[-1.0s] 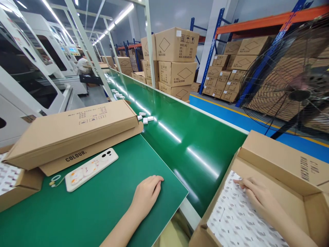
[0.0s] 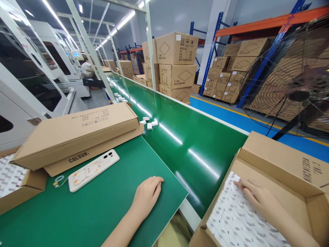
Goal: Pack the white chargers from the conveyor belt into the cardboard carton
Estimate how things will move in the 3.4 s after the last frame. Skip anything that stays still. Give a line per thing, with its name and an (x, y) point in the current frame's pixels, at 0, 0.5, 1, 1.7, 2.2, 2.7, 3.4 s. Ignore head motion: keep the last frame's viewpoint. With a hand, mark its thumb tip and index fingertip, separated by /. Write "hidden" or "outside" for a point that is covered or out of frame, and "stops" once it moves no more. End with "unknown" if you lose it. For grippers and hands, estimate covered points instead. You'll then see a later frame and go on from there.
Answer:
bunch of white chargers: (149, 123) (149, 123) (149, 123) (149, 123) (149, 123) (149, 123) (151, 131)
right hand: (241, 187)/(244, 194) (241, 187)/(242, 194) (242, 186)/(244, 195) (256, 181)/(249, 182) (276, 179)/(274, 175) unknown

